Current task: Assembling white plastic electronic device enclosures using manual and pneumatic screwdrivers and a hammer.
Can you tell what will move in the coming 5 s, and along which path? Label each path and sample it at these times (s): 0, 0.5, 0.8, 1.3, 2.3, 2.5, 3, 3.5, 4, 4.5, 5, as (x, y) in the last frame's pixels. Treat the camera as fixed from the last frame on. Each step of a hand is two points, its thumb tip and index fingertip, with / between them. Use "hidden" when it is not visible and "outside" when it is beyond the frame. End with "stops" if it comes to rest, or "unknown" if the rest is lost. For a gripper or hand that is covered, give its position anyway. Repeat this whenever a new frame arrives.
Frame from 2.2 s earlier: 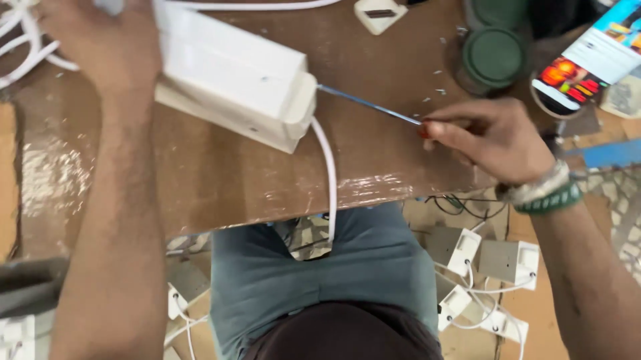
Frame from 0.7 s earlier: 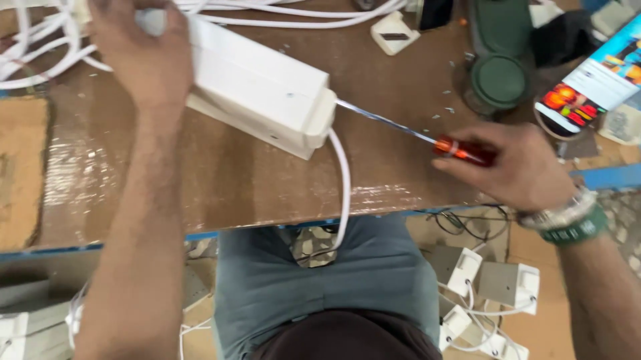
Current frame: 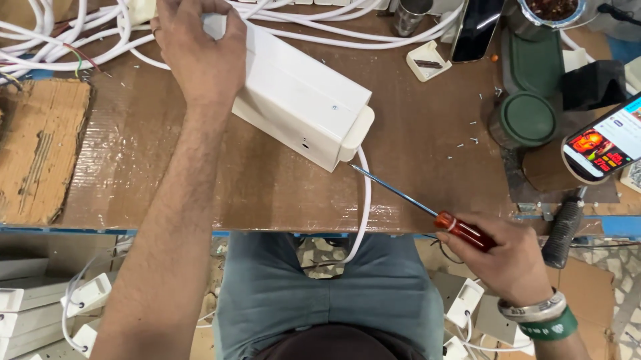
red-handled screwdriver: (429, 211) (422, 206) (420, 206) (423, 199) (426, 197) (430, 200) (421, 210) (421, 211) (417, 215) (411, 220) (410, 221)
left hand: (229, 20)/(221, 15) (226, 14)/(218, 10) (229, 18)/outside unknown
right hand: (444, 237)/(456, 215) (436, 231)/(449, 210) (432, 227)/(443, 211) (442, 216)/(448, 205) (446, 213)/(450, 203) (450, 211)/(453, 208) (445, 218)/(434, 226) (448, 223)/(444, 236) (438, 225)/(434, 231) (434, 238)/(427, 237) (428, 240)/(427, 234)

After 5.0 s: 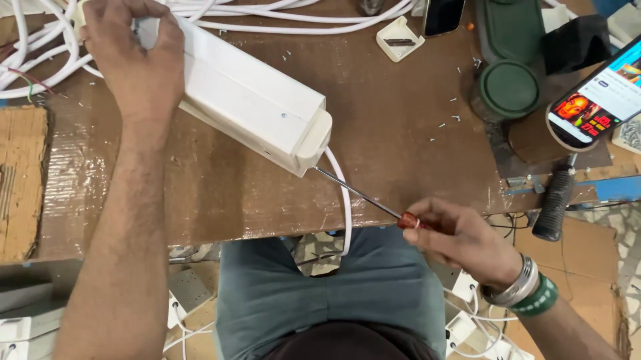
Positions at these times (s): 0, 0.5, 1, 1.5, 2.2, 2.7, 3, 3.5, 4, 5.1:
red-handled screwdriver: (392, 213) (394, 209) (392, 206) (397, 205) (426, 180) (422, 176) (420, 174) (420, 170) (420, 171) (414, 150)
left hand: (165, 31)/(159, 20) (168, 29)/outside unknown
right hand: (411, 232)/(411, 225) (410, 226)/(414, 215) (406, 230)/(413, 205) (414, 226)/(413, 213) (442, 209)/(451, 187) (433, 202)/(445, 176) (438, 191)/(435, 189) (434, 191)/(441, 164) (443, 187)/(432, 191) (326, 138)/(327, 124)

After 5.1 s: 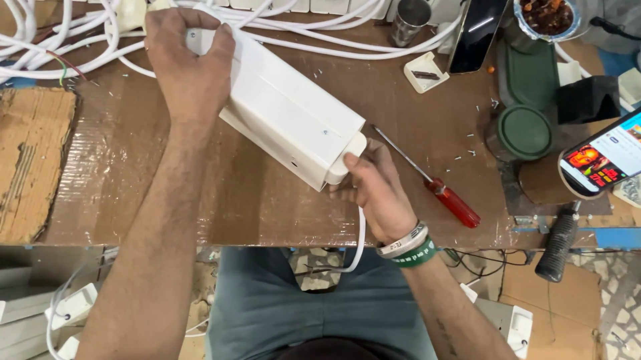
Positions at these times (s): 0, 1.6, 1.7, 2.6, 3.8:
white box enclosure with end cap and cable: (288, 112) (325, 205) (384, 221) outside outside
right hand: (352, 156)/(351, 143) (374, 257)/(363, 251) (445, 293)/(422, 281) outside outside

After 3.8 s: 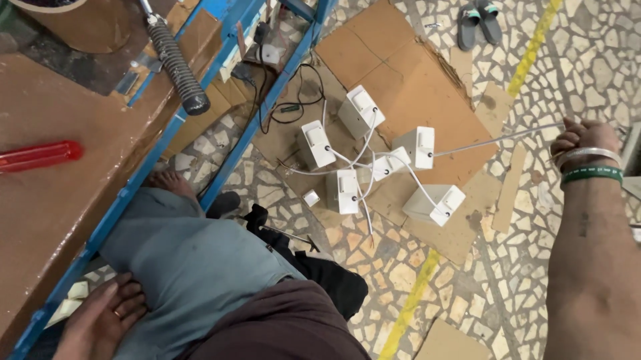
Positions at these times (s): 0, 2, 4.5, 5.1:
white box enclosure with end cap and cable: (417, 148) hidden (255, 271) (255, 271)
left hand: (110, 284)/(128, 278) (165, 290)/(162, 279) unknown
right hand: (587, 123)/(572, 119) outside outside outside

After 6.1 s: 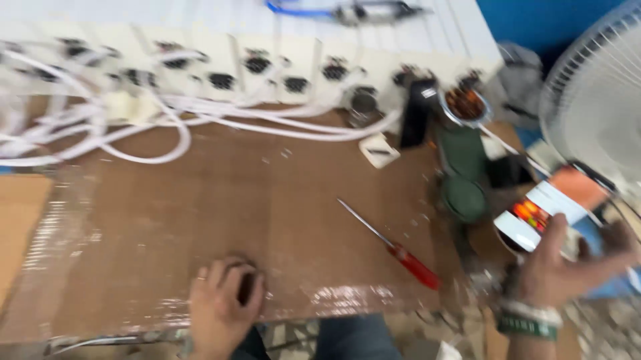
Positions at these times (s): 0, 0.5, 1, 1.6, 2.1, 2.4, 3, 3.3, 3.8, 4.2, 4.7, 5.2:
white box enclosure with black terminals and cable: (298, 60) (298, 60) (298, 60) (231, 42) (229, 50) (233, 33) (229, 54) (233, 112) (265, 209) (287, 217) (286, 223) (295, 265)
left hand: (256, 274)/(248, 267) (258, 278)/(249, 272) (231, 145)/(208, 120) (214, 57)/(199, 69) (207, 53)/(191, 66) (201, 4)/(184, 21) (195, 18)/(180, 34) (212, 138)/(201, 143) (311, 329)/(292, 331) outside/(367, 345) (191, 124)/(207, 119) (182, 268)/(198, 245)
right hand: (556, 222)/(604, 224) (348, 239)/(358, 227) (335, 262)/(342, 257) (319, 256)/(325, 254) (319, 253)/(324, 250) (317, 253)/(323, 249) (320, 249)/(324, 247) (318, 249)/(324, 246) (344, 251)/(350, 227) (365, 289)/(381, 239) (305, 295)/(353, 231) (376, 292)/(362, 225)

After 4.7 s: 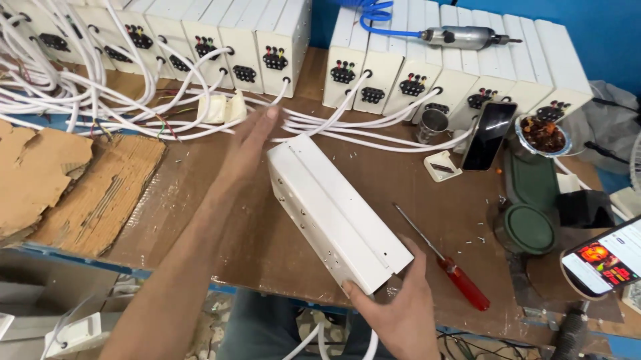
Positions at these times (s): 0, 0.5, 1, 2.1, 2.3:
white box enclosure with black terminals and cable: (339, 215) (341, 255) (349, 262) (351, 246) (310, 259)
silver pneumatic screwdriver with blue coiled hose: (463, 38) (463, 38) (463, 38) (507, 62) (473, 183)
left hand: (276, 117)/(287, 117) (245, 236)/(258, 223) (362, 255)/(341, 225) (365, 240)/(350, 211) (402, 322)/(385, 245)
right hand: (345, 282)/(399, 236) (414, 295)/(409, 232) (452, 274)/(431, 210) (468, 99)/(486, 91) (433, 185)/(425, 166)

